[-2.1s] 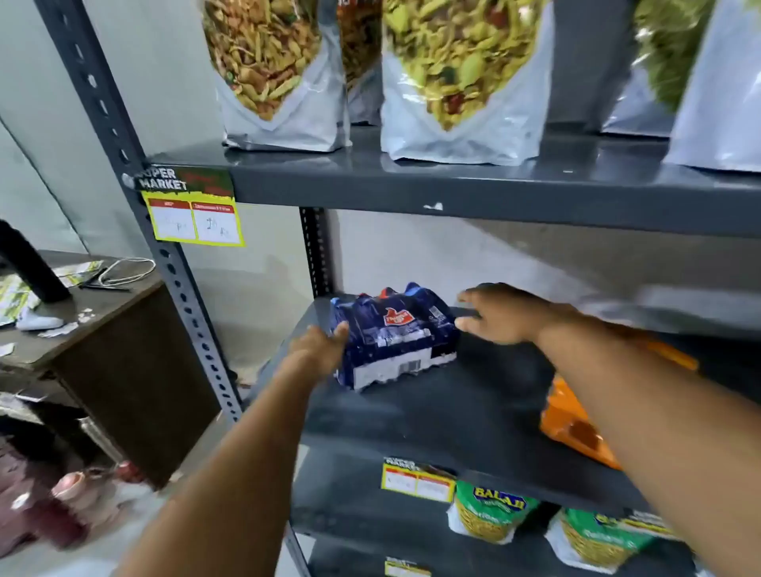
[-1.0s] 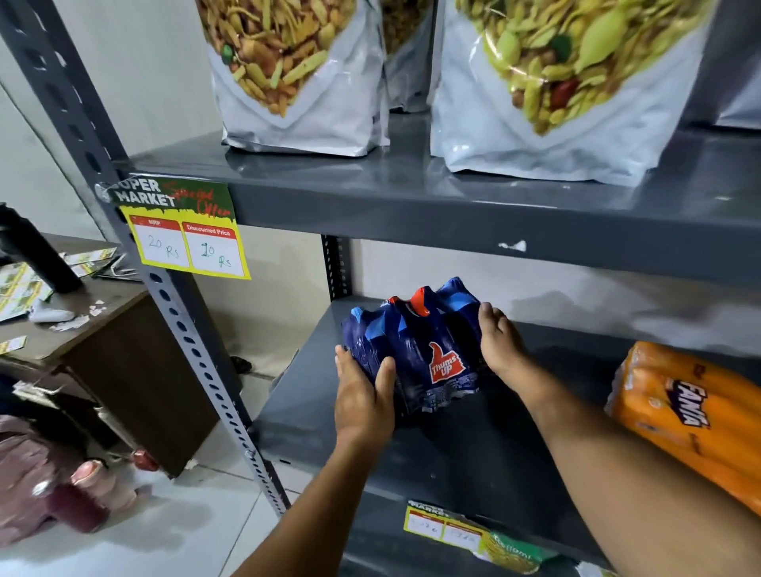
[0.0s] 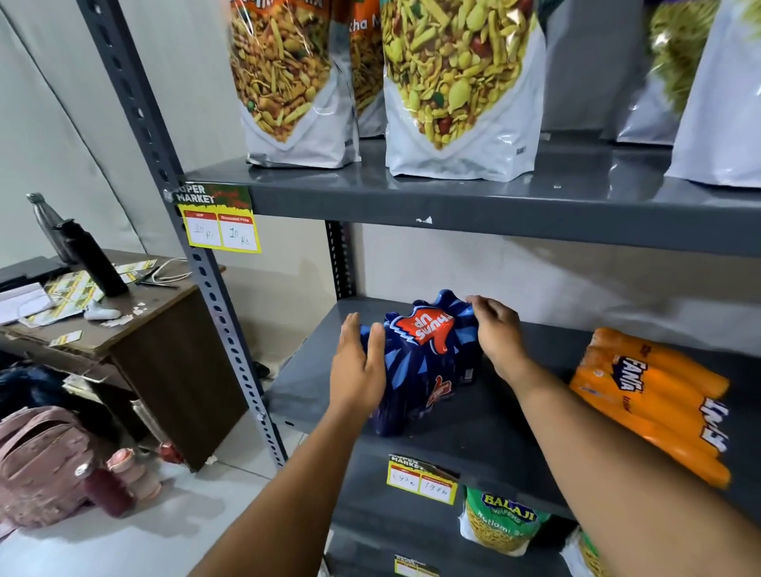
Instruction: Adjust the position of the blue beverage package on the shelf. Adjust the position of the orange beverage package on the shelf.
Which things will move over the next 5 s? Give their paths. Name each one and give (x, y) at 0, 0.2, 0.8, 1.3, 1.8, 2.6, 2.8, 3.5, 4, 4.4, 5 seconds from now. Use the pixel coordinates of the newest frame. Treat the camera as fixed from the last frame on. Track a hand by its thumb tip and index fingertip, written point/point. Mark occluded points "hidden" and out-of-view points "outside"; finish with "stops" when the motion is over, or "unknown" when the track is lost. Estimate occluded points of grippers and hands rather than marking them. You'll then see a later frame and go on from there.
blue Thums Up bottle pack: (422, 360) (422, 361) (413, 365) (384, 373) (384, 369) (342, 366) (341, 366) (324, 362) stops
orange Fanta bottle pack: (654, 402) (654, 402) (654, 402) (654, 402) (654, 402) (654, 402) (654, 402) (628, 422) (642, 414) (640, 415) (585, 371)
left hand: (377, 327)/(356, 315) (364, 322)/(368, 325) (367, 336)/(373, 342) (312, 320)/(312, 314) (350, 287)/(360, 307) (275, 326)/(292, 345) (275, 325)/(290, 348) (482, 303)/(466, 280) (598, 377)/(576, 401) (594, 380)/(579, 399) (519, 361)/(529, 389)
right hand: (472, 297)/(463, 303) (469, 298)/(462, 302) (452, 293)/(455, 298) (396, 285)/(401, 271) (415, 354)/(426, 340) (388, 321)/(372, 332) (387, 322)/(373, 338) (598, 345)/(610, 341) (716, 367)/(716, 365) (702, 370)/(695, 378) (609, 292)/(613, 304)

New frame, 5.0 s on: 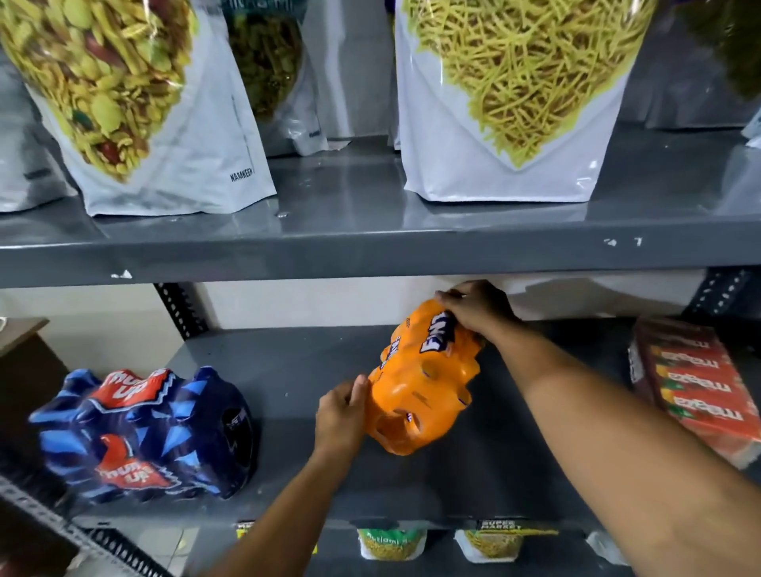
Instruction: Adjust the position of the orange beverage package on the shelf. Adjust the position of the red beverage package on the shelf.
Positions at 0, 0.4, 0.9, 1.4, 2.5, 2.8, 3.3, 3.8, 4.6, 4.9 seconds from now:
orange Fanta bottle pack: (422, 375) (387, 369) (388, 368) (415, 378) (446, 435) (439, 431) (470, 429) stops
red Maaza carton pack: (697, 388) (697, 388) (697, 388) (697, 388) (697, 388) (697, 388) (697, 388) (668, 383) (697, 383) (703, 386)
left hand: (362, 379)/(373, 406) (356, 385)/(335, 372) (350, 397)/(325, 389) (334, 357)/(364, 362) (346, 412)/(379, 421) (342, 415)/(371, 421) (497, 364)/(446, 323) (699, 403)/(663, 422) outside outside
right hand: (435, 291)/(444, 300) (406, 292)/(405, 290) (419, 296)/(420, 306) (464, 346)/(460, 330) (513, 407)/(500, 374) (513, 408)/(498, 377) (611, 313)/(612, 306) (657, 315)/(658, 317) (731, 283)/(697, 318) (742, 318)/(734, 334)

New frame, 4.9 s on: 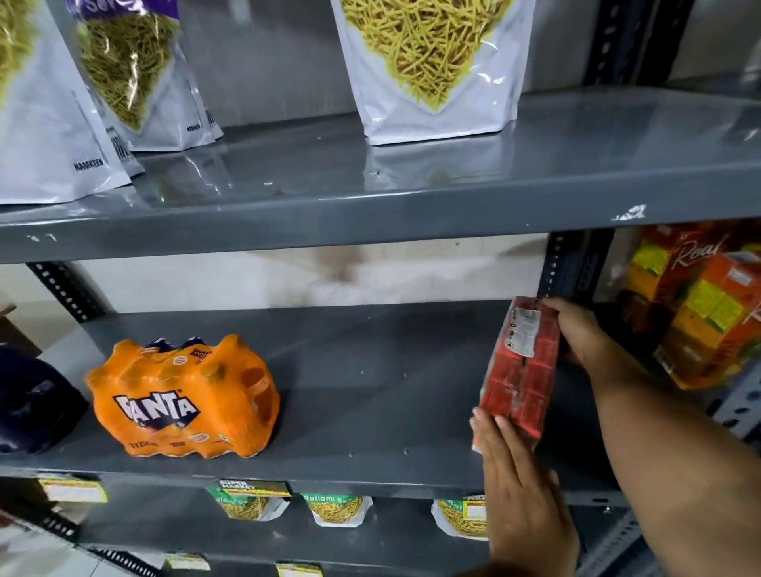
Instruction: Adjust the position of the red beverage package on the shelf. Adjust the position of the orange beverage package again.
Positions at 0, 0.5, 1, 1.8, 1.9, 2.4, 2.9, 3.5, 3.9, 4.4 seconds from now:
red Maaza carton pack: (520, 369) (519, 371) (487, 364) (494, 403) (497, 411) (502, 415) (502, 414) (524, 412) stops
left hand: (532, 474)/(475, 420) (547, 449)/(474, 421) (420, 358)/(431, 357) (411, 394)/(428, 388) (409, 400)/(428, 392) (413, 412)/(429, 401) (415, 411)/(428, 399) (65, 434)/(76, 422) (95, 388)/(152, 395) (98, 400)/(162, 400)
right hand: (534, 301)/(528, 317) (542, 301)/(535, 304) (573, 342)/(564, 326) (590, 393)/(589, 377) (595, 408)/(593, 390) (598, 407)/(593, 386) (600, 405)/(598, 384) (241, 448)/(268, 393) (224, 397)/(255, 372) (238, 401)/(277, 381)

